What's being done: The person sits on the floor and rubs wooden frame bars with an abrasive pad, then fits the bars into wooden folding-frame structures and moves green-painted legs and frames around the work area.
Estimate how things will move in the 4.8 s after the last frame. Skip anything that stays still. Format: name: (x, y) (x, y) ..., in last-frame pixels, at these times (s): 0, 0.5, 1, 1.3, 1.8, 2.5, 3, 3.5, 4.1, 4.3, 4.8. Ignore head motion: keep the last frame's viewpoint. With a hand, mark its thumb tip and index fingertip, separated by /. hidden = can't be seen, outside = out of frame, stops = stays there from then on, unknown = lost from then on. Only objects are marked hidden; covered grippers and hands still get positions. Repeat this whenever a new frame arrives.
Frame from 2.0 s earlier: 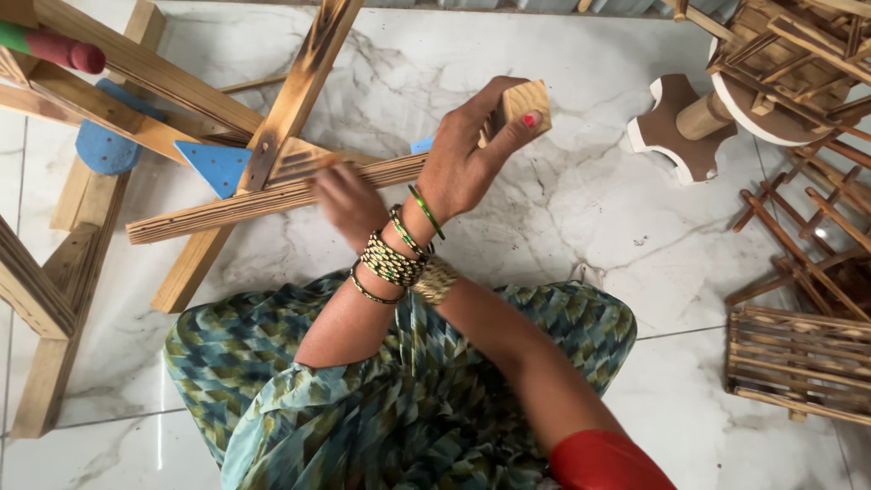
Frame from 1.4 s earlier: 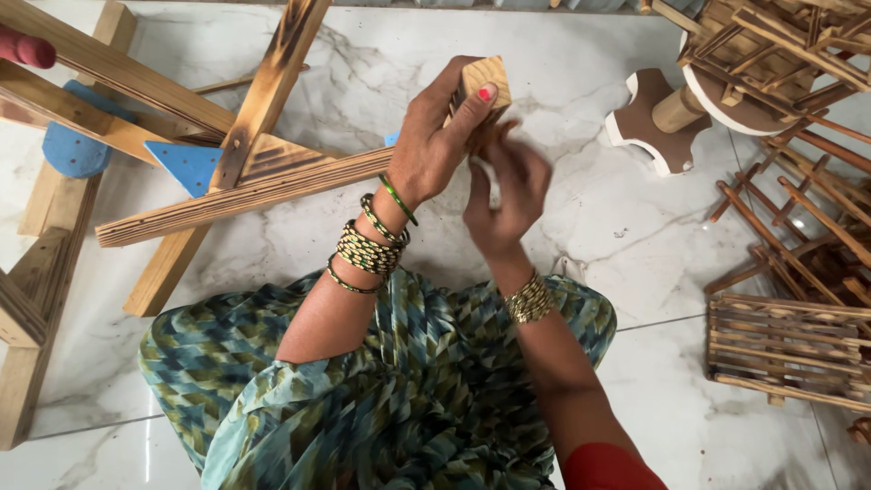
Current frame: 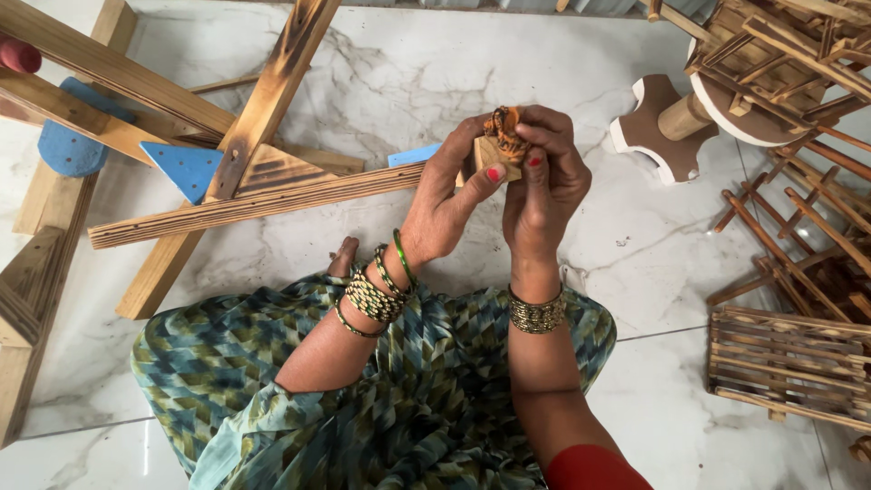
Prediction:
wooden walker frame with scorched post, blue triangle and green handle: (279, 197) (276, 204) (284, 209) (291, 221) (288, 217) (285, 225) (334, 237) (422, 147) (408, 143) (398, 151) (369, 139)
small crumpled orange-brown rubbing pad: (508, 133) (488, 179) (474, 208) (453, 196) (474, 200) hidden hidden hidden hidden hidden (503, 255)
left hand: (502, 171)/(503, 117) (505, 205)/(515, 166) (522, 300)/(517, 272) (522, 337)/(516, 309) (521, 338)/(517, 308) (521, 336)/(516, 304) (567, 404)/(572, 367) (551, 383)/(576, 357) (290, 196)/(351, 208) (230, 220)/(286, 144) (239, 192)/(293, 178)
right hand: (529, 148)/(519, 131) (473, 178)/(477, 167) (483, 211)/(476, 201) (452, 187)/(447, 185) (471, 199)/(466, 198) (436, 179)/(433, 169) (474, 204)/(469, 199) (544, 218)/(531, 216) (559, 209)/(550, 215) (545, 206)/(540, 213) (535, 245)/(500, 245)

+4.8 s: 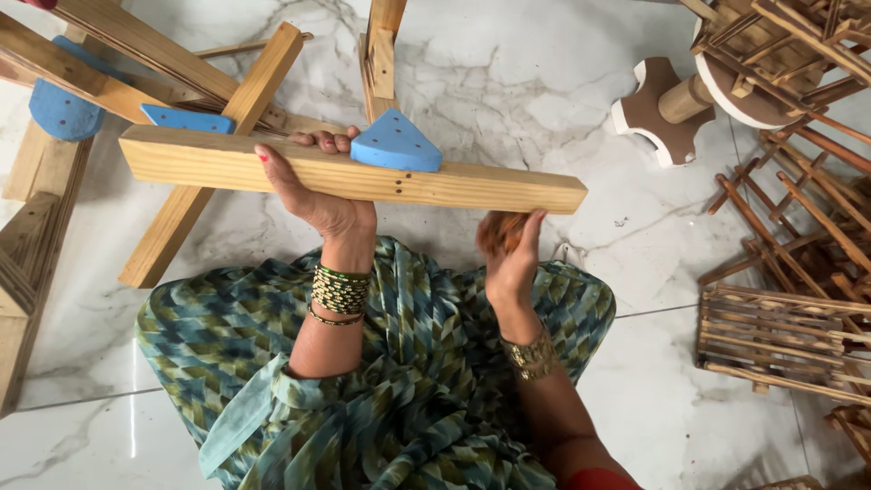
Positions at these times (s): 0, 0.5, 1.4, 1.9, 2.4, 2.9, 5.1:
wooden walker frame with scorched post, blue triangle and green handle: (384, 109) (380, 126) (369, 127) (369, 130) (371, 137) (365, 136) (358, 154)
small crumpled orange-brown rubbing pad: (509, 229) (473, 216) (395, 190) (404, 199) (411, 208) (419, 215) hidden
left hand: (254, 157)/(306, 146) (257, 185)/(306, 169) (241, 203)/(291, 182) (255, 216)/(301, 196) (259, 214)/(306, 196) (232, 221)/(287, 197) (232, 247)/(287, 225)
right hand: (541, 219)/(506, 219) (470, 196)/(469, 139) (421, 179)/(403, 172) (374, 178)/(364, 177) (373, 195)/(360, 194) (440, 216)/(429, 212) unknown

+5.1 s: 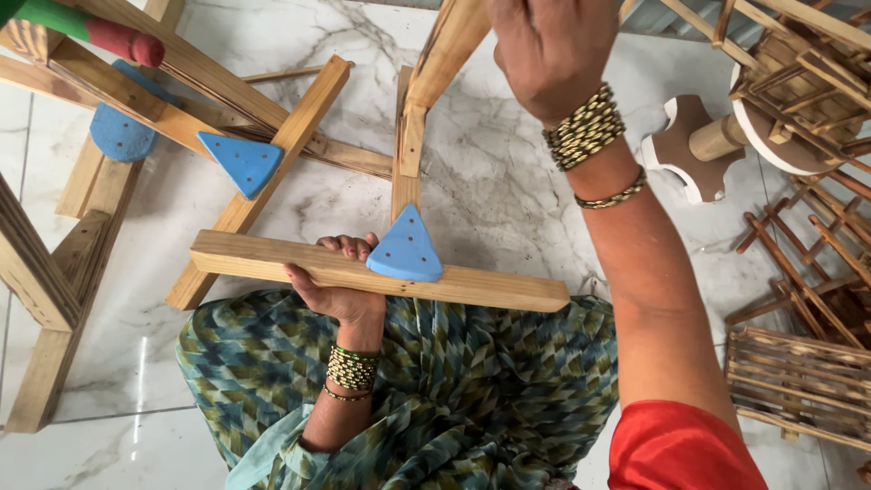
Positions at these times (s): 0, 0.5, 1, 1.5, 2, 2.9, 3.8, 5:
wooden walker frame with scorched post, blue triangle and green handle: (407, 184) (407, 180) (401, 170) (405, 151) (398, 148) (402, 142) (398, 147) (392, 147)
small crumpled orange-brown rubbing pad: hidden hidden hidden (443, 225) (591, 210) (569, 201) (438, 212) (582, 194)
left hand: (281, 270)/(333, 250) (280, 265)/(334, 245) (259, 256)/(313, 235) (258, 237)/(314, 212) (242, 238)/(299, 214) (256, 238)/(314, 212) (255, 241)/(309, 212) (248, 247)/(300, 220)

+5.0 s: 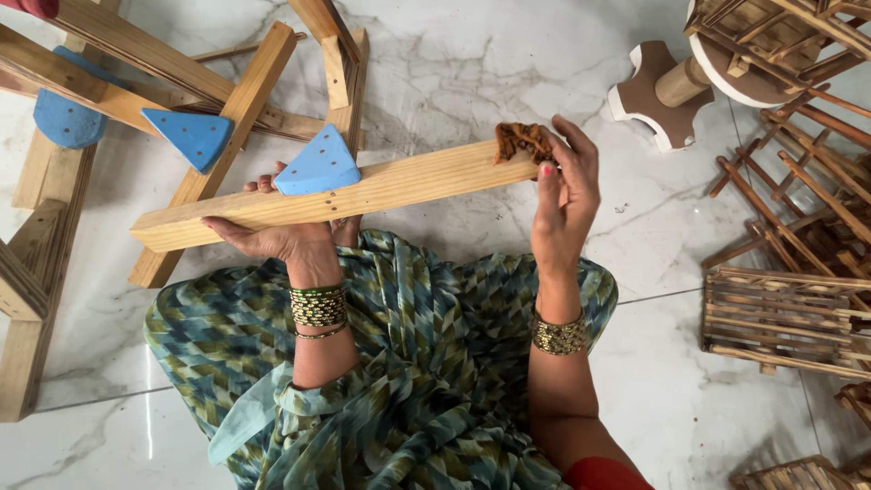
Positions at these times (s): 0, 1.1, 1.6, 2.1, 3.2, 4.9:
wooden walker frame with scorched post, blue triangle and green handle: (342, 117) (352, 126) (353, 128) (359, 110) (358, 127) (366, 151)
small crumpled orange-brown rubbing pad: (523, 142) (367, 158) (300, 196) (335, 166) (487, 188) hidden
left hand: (202, 226)/(255, 197) (224, 232)/(272, 202) (233, 240)/(268, 209) (239, 235)/(287, 210) (227, 222)/(283, 193) (249, 247)/(301, 218)
right hand: (542, 162)/(545, 133) (391, 174)/(391, 172) (313, 174)/(311, 175) (348, 153)/(336, 156) (507, 186)/(497, 187) unknown

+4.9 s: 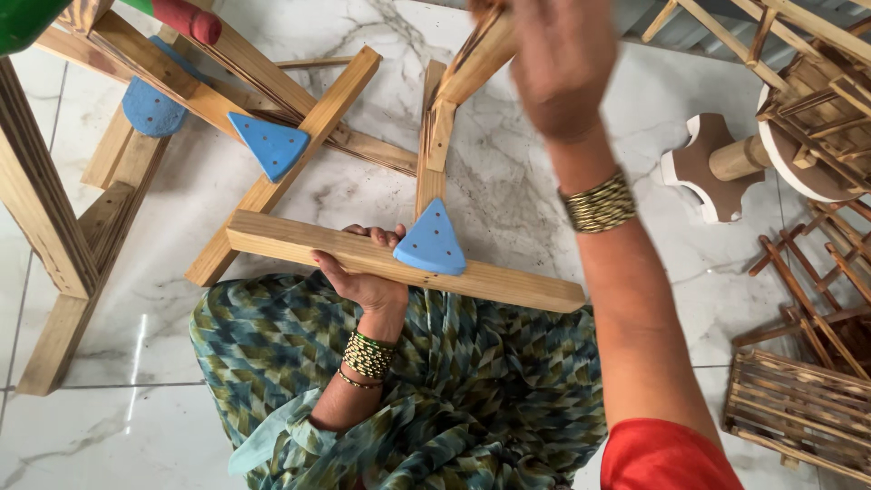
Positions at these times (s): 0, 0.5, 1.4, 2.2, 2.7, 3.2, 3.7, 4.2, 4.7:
wooden walker frame with scorched post, blue triangle and green handle: (431, 180) (436, 189) (437, 167) (544, 156) (570, 162) (577, 171) (584, 156) stops
small crumpled orange-brown rubbing pad: hidden (575, 23) (789, 40) (860, 102) (746, 104) (631, 107) (723, 91) (458, 62) (334, 145)
left hand: (309, 259)/(362, 237) (324, 264)/(374, 243) (325, 238)/(369, 216) (481, 204)/(516, 218) (529, 142)/(509, 107) (606, 131)/(620, 85) (202, 87)/(152, 62) (137, 117)/(67, 117) (295, 210)/(269, 206)

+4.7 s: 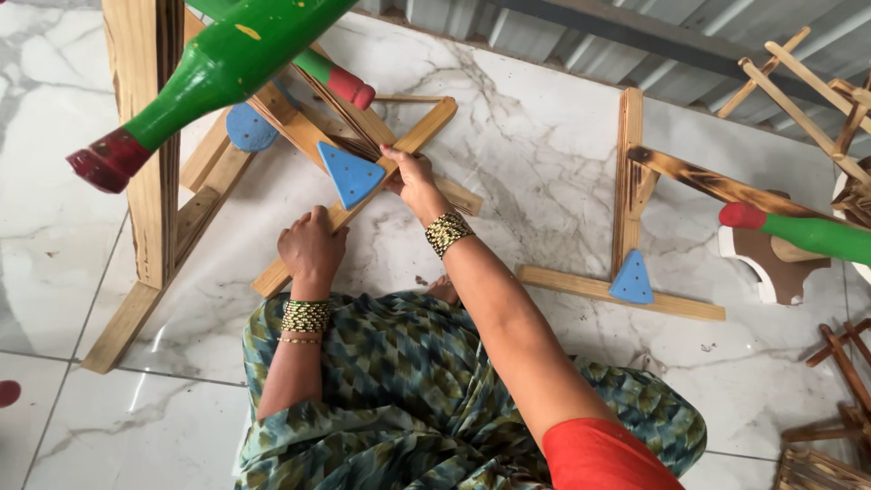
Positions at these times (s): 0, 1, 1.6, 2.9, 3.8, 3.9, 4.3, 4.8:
wooden walker frame with blue triangle and green handle: (297, 125) (363, 163) (429, 215) (494, 188) (503, 167) (500, 162) (485, 174) (483, 174)
left hand: (347, 231)/(324, 224) (419, 293)/(393, 279) (473, 396)/(450, 378) (446, 311)/(451, 270) (461, 273)/(456, 250) (465, 270)/(451, 248) (452, 284)/(435, 259) (455, 284)/(438, 259)
right hand: (374, 132)/(381, 138) (482, 191)/(480, 191) (566, 293)/(566, 286) (566, 275)/(561, 269) (541, 237)/(552, 213) (532, 253)/(539, 228) (511, 249)/(509, 245) (481, 232)/(473, 232)

